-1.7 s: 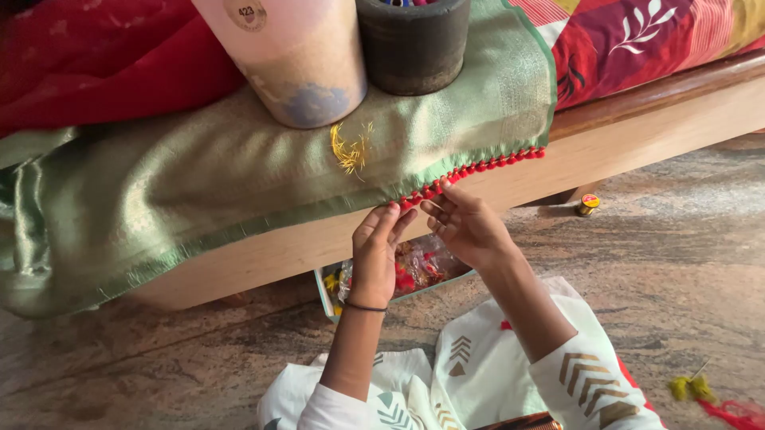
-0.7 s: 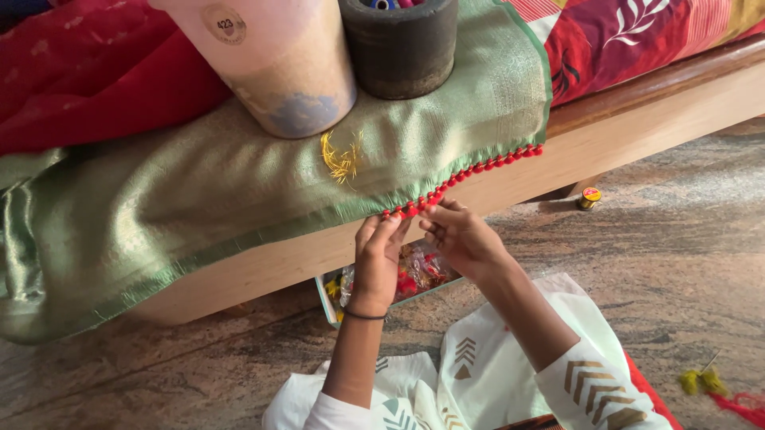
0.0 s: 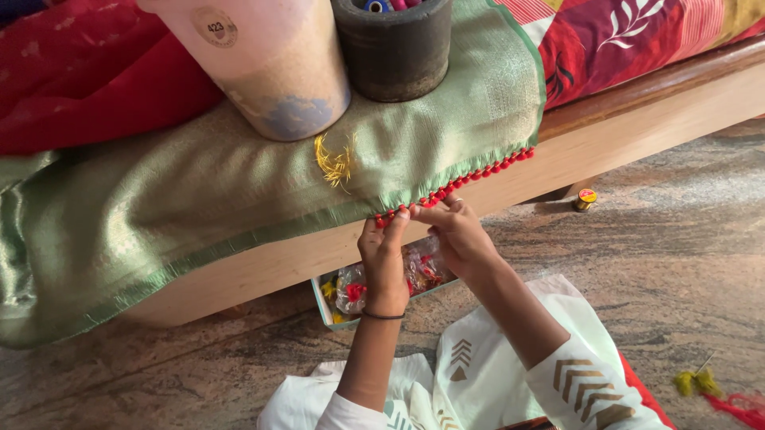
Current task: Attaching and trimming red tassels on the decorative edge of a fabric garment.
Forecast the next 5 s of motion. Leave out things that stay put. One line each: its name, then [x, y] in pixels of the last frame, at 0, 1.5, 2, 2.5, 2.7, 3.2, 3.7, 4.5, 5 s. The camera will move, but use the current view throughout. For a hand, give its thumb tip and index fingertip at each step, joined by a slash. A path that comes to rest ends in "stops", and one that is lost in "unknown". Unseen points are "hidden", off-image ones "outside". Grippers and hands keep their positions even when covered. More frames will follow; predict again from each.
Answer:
green satin fabric with red tassel edging: [275, 182] [296, 186] [289, 191] [286, 186] [280, 185] [286, 187] [287, 188] [287, 187] [287, 181]
black-handled scissors: hidden outside [572, 397] [610, 288] [566, 253] [547, 245] [552, 249] [562, 258] outside
left hand: [404, 214]/[404, 203] [348, 238]/[392, 199] [358, 235]/[400, 201] [346, 226]/[400, 195] [340, 226]/[396, 194] [344, 228]/[400, 202] [347, 224]/[404, 199] [401, 244]/[396, 203] [401, 218]/[404, 208]
right hand: [420, 212]/[437, 199] outside [586, 429]/[575, 401] [616, 335]/[592, 303] [595, 284]/[585, 244] [559, 278]/[570, 261] [569, 289]/[577, 266] [580, 301]/[591, 281] outside

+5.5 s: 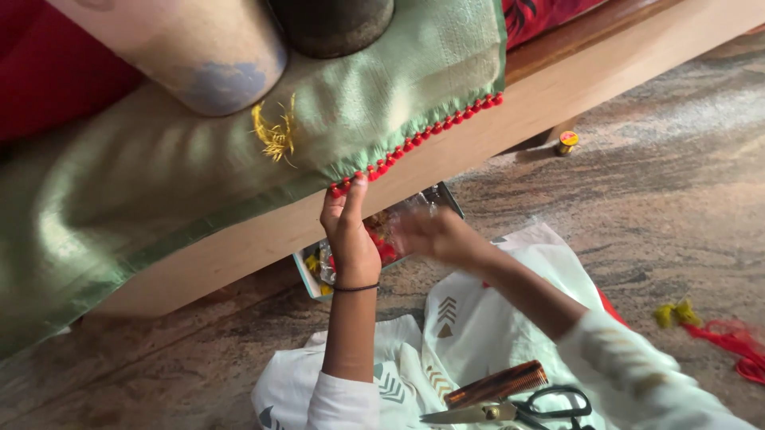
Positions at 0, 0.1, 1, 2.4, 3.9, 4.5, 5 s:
red thread tassel with needle: [518, 292] [518, 292] [513, 289] [366, 232] [345, 232] [340, 234] [311, 241]
left hand: [355, 180]/[355, 172] [358, 179]/[356, 171] [377, 182]/[384, 179] [325, 193]/[332, 191] stops
right hand: [403, 245]/[397, 230] [384, 189]/[380, 185] [539, 301]/[537, 297] [366, 206]/[362, 205] [350, 202]/[347, 201] [351, 204]/[349, 203] [340, 211]/[340, 203]

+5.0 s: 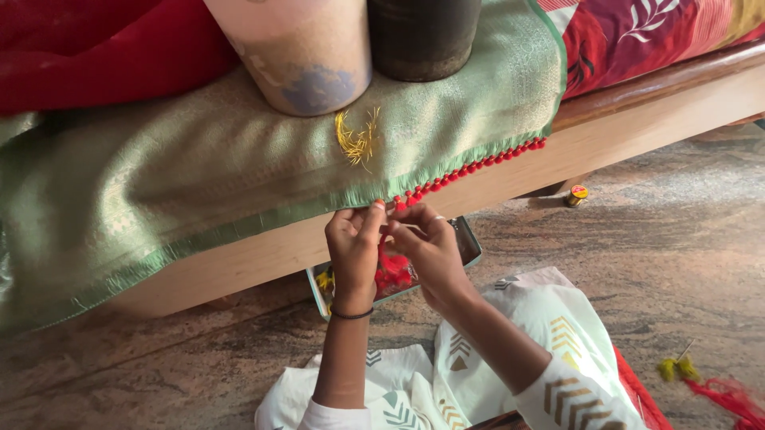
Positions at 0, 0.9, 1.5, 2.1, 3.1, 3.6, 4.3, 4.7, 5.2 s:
red thread tassel with needle: [387, 248] [397, 232] [389, 225] [392, 227] [392, 205] [381, 240] [382, 234] [386, 221] [380, 221]
left hand: [377, 204]/[382, 201] [393, 214]/[400, 194] [391, 203]/[407, 200] [385, 201]/[403, 200] [379, 211]/[371, 184] [380, 218]/[365, 226] [372, 229]/[365, 205] [381, 203]/[388, 208] [376, 200]/[387, 202]
right hand: [394, 225]/[392, 218] [408, 178]/[409, 168] [403, 173]/[406, 169] [397, 166]/[397, 165] [430, 188]/[432, 180] [401, 297]/[397, 292] [380, 215]/[371, 219] [387, 232]/[378, 227] [521, 419]/[514, 405]

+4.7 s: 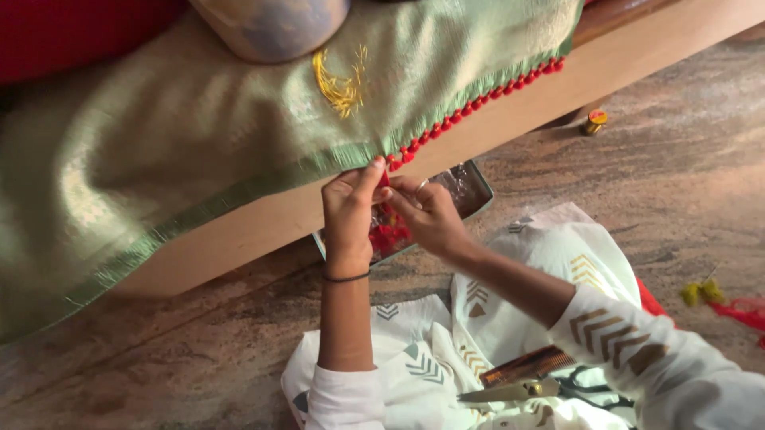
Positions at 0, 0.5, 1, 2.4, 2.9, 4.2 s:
brown comb: [526, 367] [517, 373] [405, 186] [435, 187] [437, 170] [479, 350]
right hand: [386, 195]/[377, 190] [539, 367]/[532, 354] [447, 208]/[414, 166] [453, 188]/[425, 183] [446, 167]/[423, 163] [482, 309]/[478, 309]

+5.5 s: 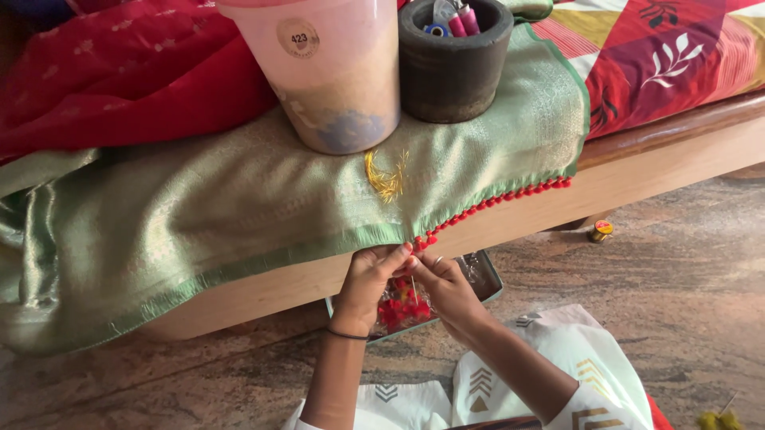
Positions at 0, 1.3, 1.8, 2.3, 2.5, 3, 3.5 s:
green satin fabric with red tassel edging: [313, 197] [315, 193] [324, 188] [328, 188] [324, 187] [320, 187] [319, 190]
right hand: [411, 260]/[393, 262] [468, 277]/[478, 278] unknown

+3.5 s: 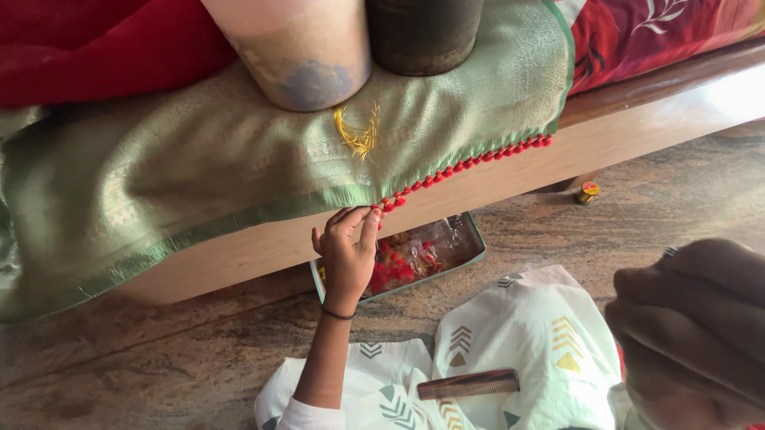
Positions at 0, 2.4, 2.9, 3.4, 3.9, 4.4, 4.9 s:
green satin fabric with red tassel edging: [289, 155] [196, 222] [230, 199] [265, 177] [281, 149] [287, 150] [275, 159]
red thread tassel with needle: [379, 221] [372, 189] [371, 190] [371, 191] [383, 217] [383, 218] [373, 225]
left hand: [378, 214]/[381, 215] [373, 194]/[371, 191] unknown
right hand: [651, 262]/[658, 263] [412, 420]/[401, 412] outside outside/[558, 415] [390, 193]/[386, 191] [395, 200]/[388, 198] [351, 202]/[354, 200]

